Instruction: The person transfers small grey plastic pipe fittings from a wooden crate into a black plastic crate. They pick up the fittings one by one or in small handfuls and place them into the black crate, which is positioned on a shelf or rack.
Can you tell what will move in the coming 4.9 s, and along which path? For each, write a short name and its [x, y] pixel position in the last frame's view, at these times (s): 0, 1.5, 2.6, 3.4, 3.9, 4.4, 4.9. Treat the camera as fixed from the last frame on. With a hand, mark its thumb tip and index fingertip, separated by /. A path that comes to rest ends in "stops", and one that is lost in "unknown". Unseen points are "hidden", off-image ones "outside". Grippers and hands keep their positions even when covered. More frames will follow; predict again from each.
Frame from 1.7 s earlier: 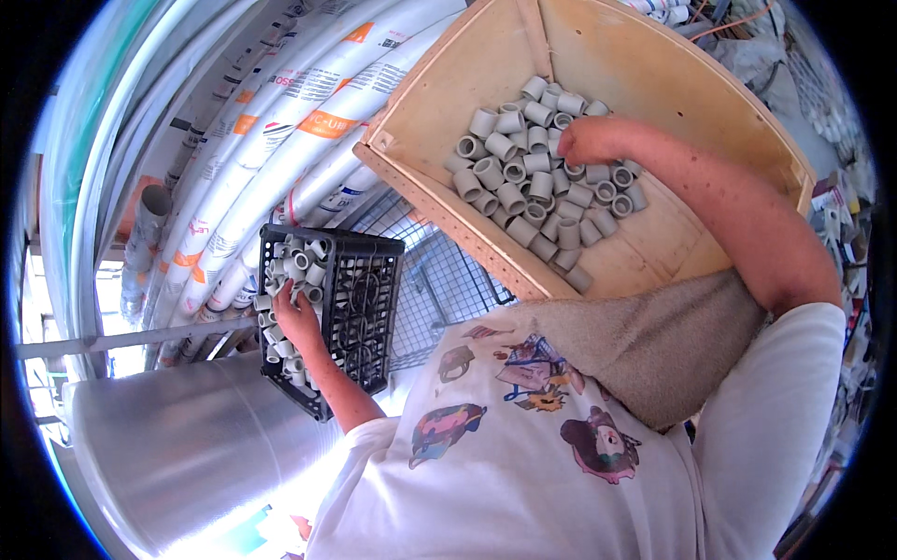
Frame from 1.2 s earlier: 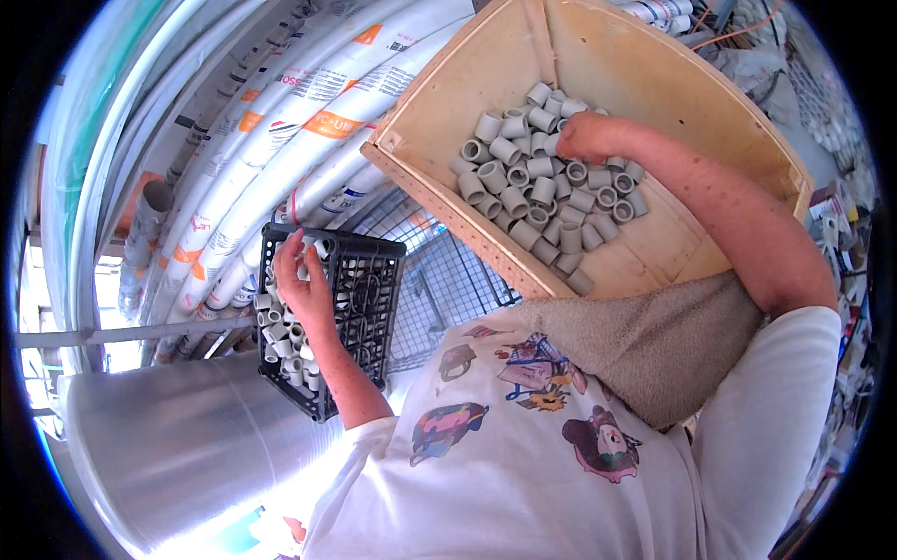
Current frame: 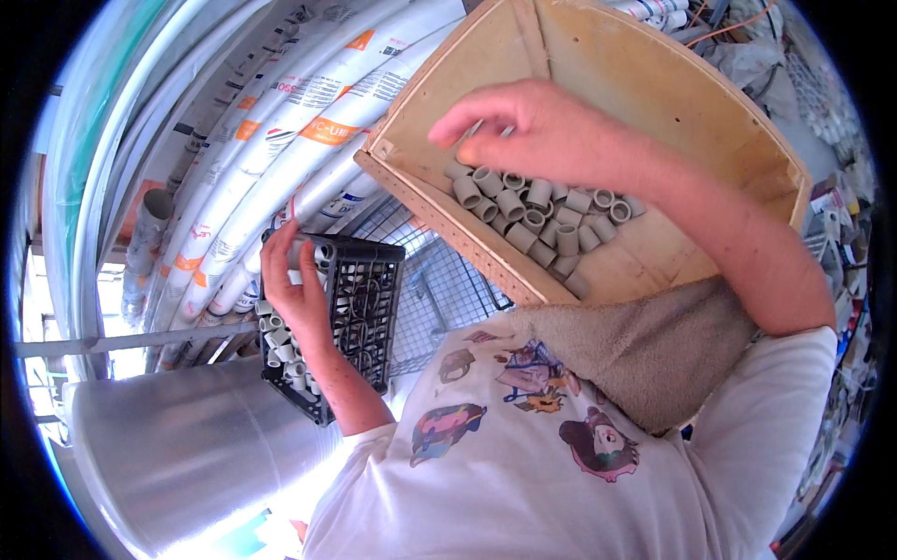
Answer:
grey plastic pipe fitting: hidden [445, 119] [285, 306] hidden hidden hidden hidden
grey plastic pipe fitting: hidden hidden hidden [427, 151] [401, 280] [292, 277] [282, 298]
left hand: [306, 248]/[293, 227] [334, 241]/[304, 214] [292, 313]/[284, 301] [332, 251]/[304, 221] [442, 265]/[416, 218] [296, 271]/[288, 256] [287, 294]/[273, 283]
right hand: [468, 157]/[442, 144] [485, 132]/[465, 129] [559, 205]/[553, 202] [479, 179]/[454, 169] [452, 285]/[426, 288] [499, 154]/[478, 147] [586, 186]/[587, 182]

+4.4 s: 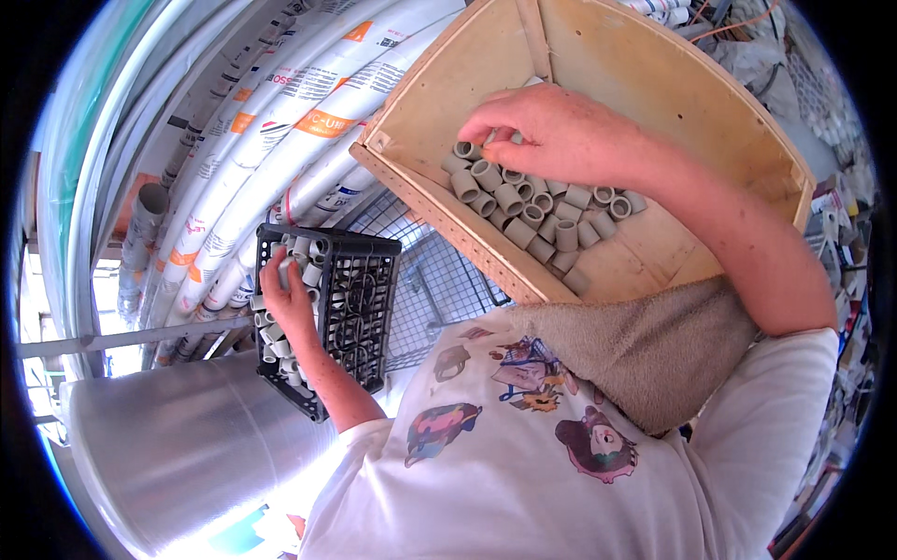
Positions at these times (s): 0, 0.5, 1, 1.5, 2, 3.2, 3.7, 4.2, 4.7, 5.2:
grey plastic pipe fitting: [287, 272] [278, 293] hidden hidden hidden hidden hidden hidden hidden hidden
grey plastic pipe fitting: hidden hidden hidden [391, 240] [282, 255] hidden hidden hidden hidden hidden
grey plastic pipe fitting: hidden hidden hidden hidden hidden hidden [439, 205] [297, 256] hidden hidden
left hand: [292, 266]/[283, 251] [282, 289]/[269, 278] [310, 240]/[296, 223] [427, 252]/[380, 195] [294, 250]/[277, 230] [331, 236]/[315, 216] [466, 241]/[426, 178] [311, 253]/[283, 235] [306, 274]/[290, 265] [314, 315]/[299, 302]
right hand: [499, 148]/[477, 140] [585, 181]/[587, 177] [569, 164]/[576, 164] [452, 253]/[428, 250] [512, 143]/[497, 132] [553, 159]/[558, 154] [477, 189]/[450, 179] [490, 273]/[427, 240] [489, 270]/[433, 239] [498, 267]/[434, 242]

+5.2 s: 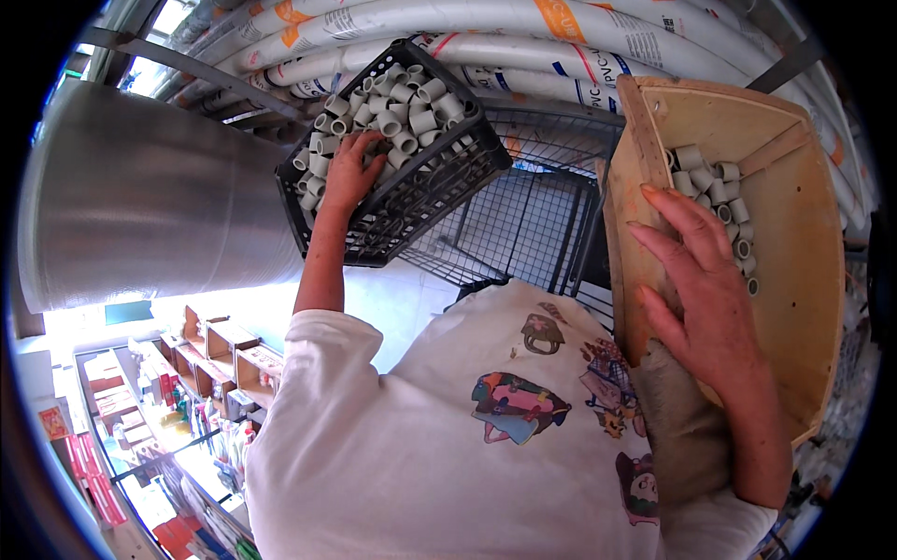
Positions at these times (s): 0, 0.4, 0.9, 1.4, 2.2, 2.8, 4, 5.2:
left hand: [383, 158]/[380, 135] [363, 153]/[352, 129] [420, 138]/[423, 108] [409, 109]/[397, 88] [387, 93]/[384, 78] [365, 84]/[352, 67] [420, 84]/[400, 59] [387, 88]/[364, 77]
right hand: [658, 294]/[644, 231] [650, 291]/[647, 235] [652, 292]/[649, 237] [652, 295]/[647, 240] [656, 296]/[642, 237] [655, 298]/[641, 238] [652, 293]/[645, 240] [730, 210]/[732, 183]

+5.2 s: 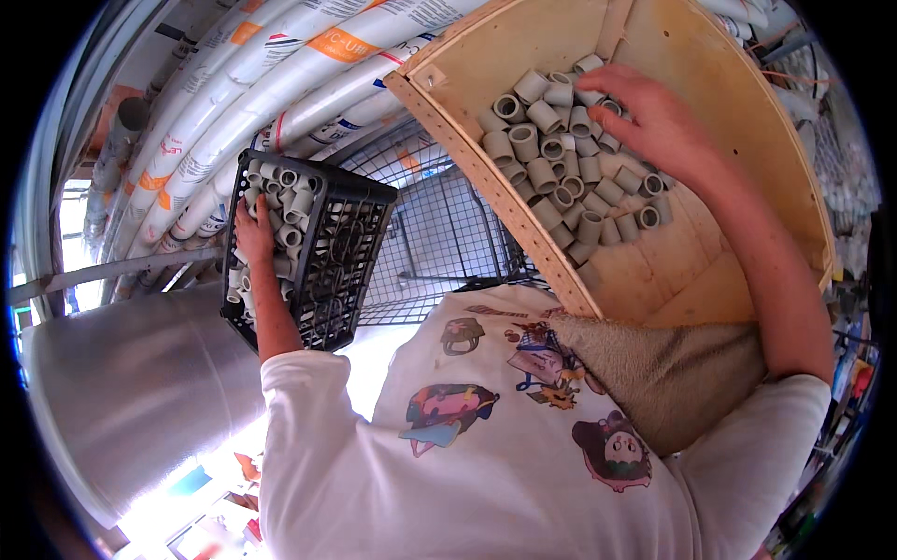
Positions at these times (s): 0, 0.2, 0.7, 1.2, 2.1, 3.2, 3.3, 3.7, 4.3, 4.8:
grey plastic pipe fitting: hidden hidden hidden [506, 94] [248, 223] hidden hidden hidden hidden hidden
grey plastic pipe fitting: hidden hidden hidden hidden hidden [464, 191] [467, 204] [260, 190] [263, 217] hidden
grey plastic pipe fitting: hidden hidden hidden hidden hidden hidden hidden hidden [528, 150] [479, 102]
left hand: [261, 196]/[241, 196] [261, 198]/[241, 198] [260, 198]/[242, 199] [273, 162]/[246, 127] [257, 219]/[241, 208] [491, 211]/[469, 126] [500, 217]/[486, 138] [276, 183]/[252, 165] [274, 206]/[254, 193] [336, 172]/[294, 130]
right hand: [592, 111]/[578, 82] [596, 150]/[576, 128] [594, 178]/[574, 151] [549, 123]/[536, 98] [576, 192]/[562, 178] [537, 205]/[505, 172] [532, 216]/[498, 187] [556, 160]/[530, 142] [568, 184]/[554, 174] [528, 144]/[501, 126]

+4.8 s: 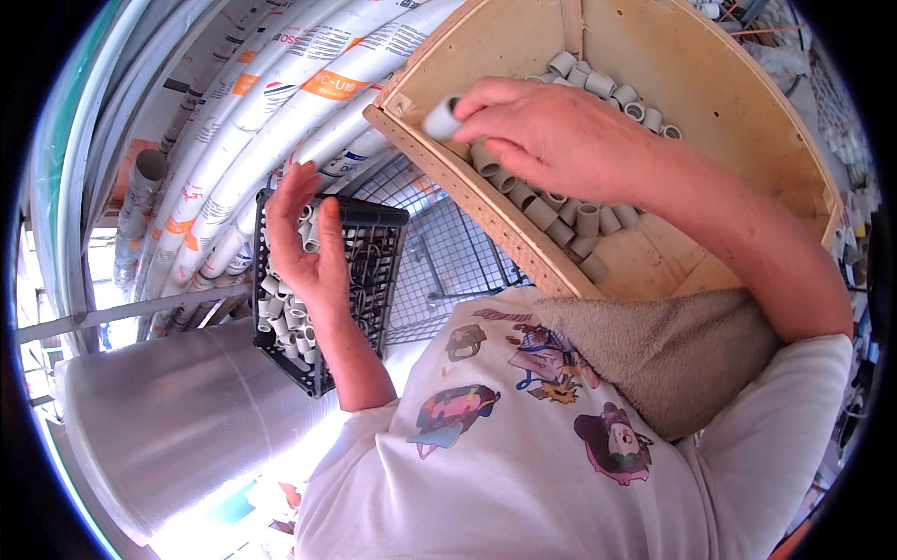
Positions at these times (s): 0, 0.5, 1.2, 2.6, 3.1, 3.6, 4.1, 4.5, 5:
grey plastic pipe fitting: hidden hidden hidden hidden hidden hidden [415, 175] [407, 222] [276, 268]
left hand: [335, 199]/[293, 167] [459, 189]/[429, 131] [278, 234]/[261, 223] [442, 215]/[399, 157] [291, 270]/[281, 258] [297, 244]/[287, 230] [392, 208]/[342, 150] [434, 221]/[408, 165] [285, 261]/[270, 248]
right hand: [497, 147]/[471, 136] [475, 198]/[456, 192] [546, 186]/[528, 179] [480, 234]/[460, 228] [577, 203]/[572, 197] [575, 209]/[582, 206] [498, 192]/[472, 187] [491, 235]/[464, 235] [594, 219]/[596, 212]

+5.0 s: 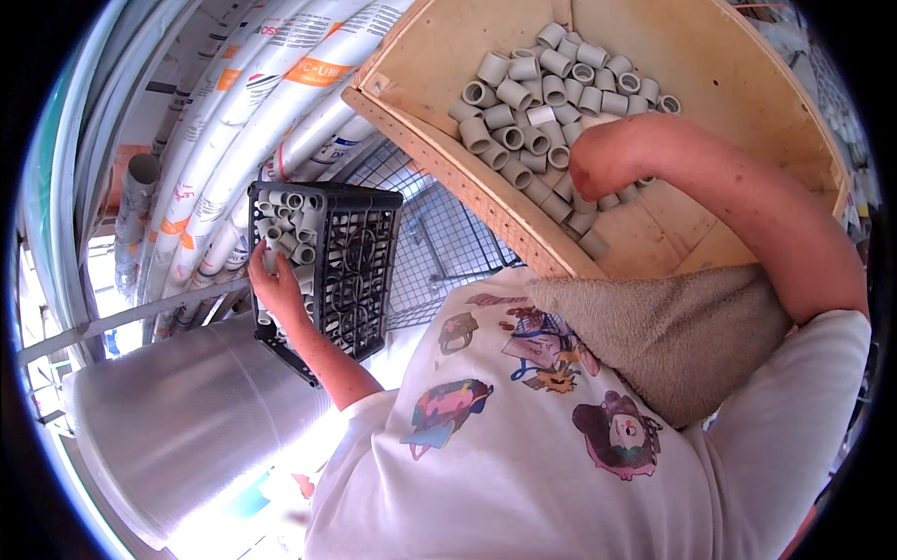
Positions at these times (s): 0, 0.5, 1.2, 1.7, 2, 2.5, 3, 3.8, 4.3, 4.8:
grey plastic pipe fitting: hidden hidden [395, 184] [260, 242] [270, 273] [267, 273] hidden hidden hidden hidden
grey plastic pipe fitting: hidden hidden hidden hidden hidden hidden hidden [362, 169] [262, 270] hidden
left hand: [280, 252]/[263, 241] [279, 218]/[262, 203] [427, 204]/[398, 140] [264, 238]/[251, 226] [273, 273]/[262, 260] [271, 264]/[255, 256] [262, 226]/[241, 214] [375, 187]/[343, 144] [265, 264]/[253, 256] [273, 243]/[257, 236]
right hand: [591, 194]/[593, 186] [584, 175]/[595, 166] [483, 201]/[471, 201] [588, 109]/[581, 102] [617, 134]/[622, 137] [619, 140]/[625, 140] [584, 93]/[586, 92] [483, 166]/[462, 158] [614, 111]/[615, 102] [643, 161]/[656, 153]

